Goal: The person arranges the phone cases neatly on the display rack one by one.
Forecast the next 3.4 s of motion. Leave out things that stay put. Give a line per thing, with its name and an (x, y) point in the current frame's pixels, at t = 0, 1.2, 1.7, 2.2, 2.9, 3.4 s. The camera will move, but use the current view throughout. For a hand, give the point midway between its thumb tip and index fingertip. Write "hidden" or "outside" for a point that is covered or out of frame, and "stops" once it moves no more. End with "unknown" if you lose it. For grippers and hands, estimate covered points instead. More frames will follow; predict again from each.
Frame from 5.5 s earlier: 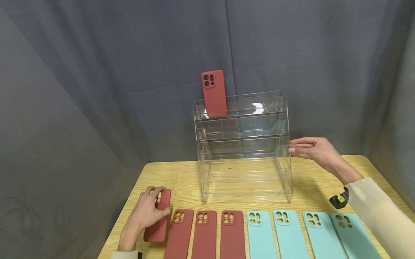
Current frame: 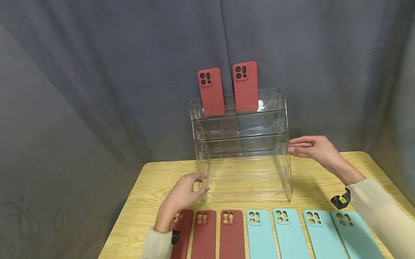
red phone case: (181, 235) (181, 235) (179, 237) (178, 239) (178, 234) (185, 204)
left hand: (210, 179) (191, 213) (191, 216) (191, 217) (189, 210) (191, 182)

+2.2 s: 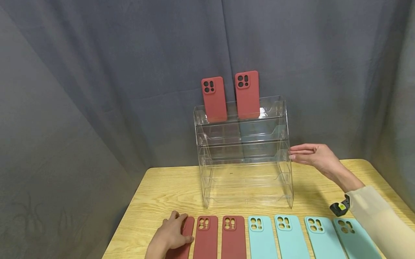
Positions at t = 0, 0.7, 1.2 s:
red phone case: (180, 243) (180, 238) (188, 208)
left hand: (193, 221) (191, 215) (194, 187)

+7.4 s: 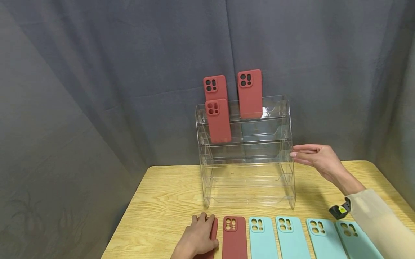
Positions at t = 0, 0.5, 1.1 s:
red phone case: (206, 243) (208, 235) (234, 191)
left hand: (217, 222) (220, 210) (241, 171)

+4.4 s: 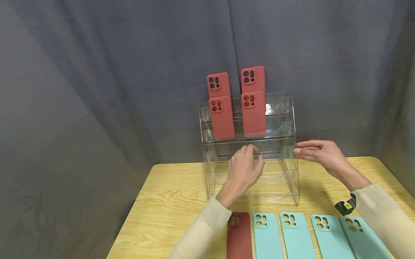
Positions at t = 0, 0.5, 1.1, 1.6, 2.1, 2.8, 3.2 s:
red phone case: (239, 238) (239, 238) (239, 238) (241, 239) (239, 239) (238, 213) (232, 183)
left hand: (257, 153) (251, 207) (248, 220) (247, 219) (246, 218) (241, 192) (238, 165)

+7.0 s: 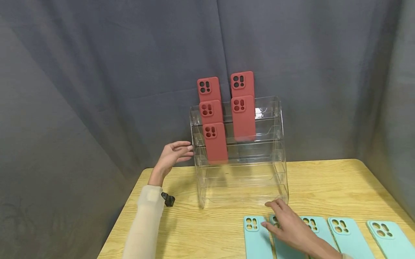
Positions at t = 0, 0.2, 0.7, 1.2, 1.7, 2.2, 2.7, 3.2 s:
turquoise phone case: (258, 242) (258, 242) (257, 242) (256, 241) (255, 241) (254, 241) (250, 238) (246, 225)
right hand: (260, 209) (252, 216) (243, 225) (242, 224) (240, 222) (240, 224) (235, 216) (231, 198)

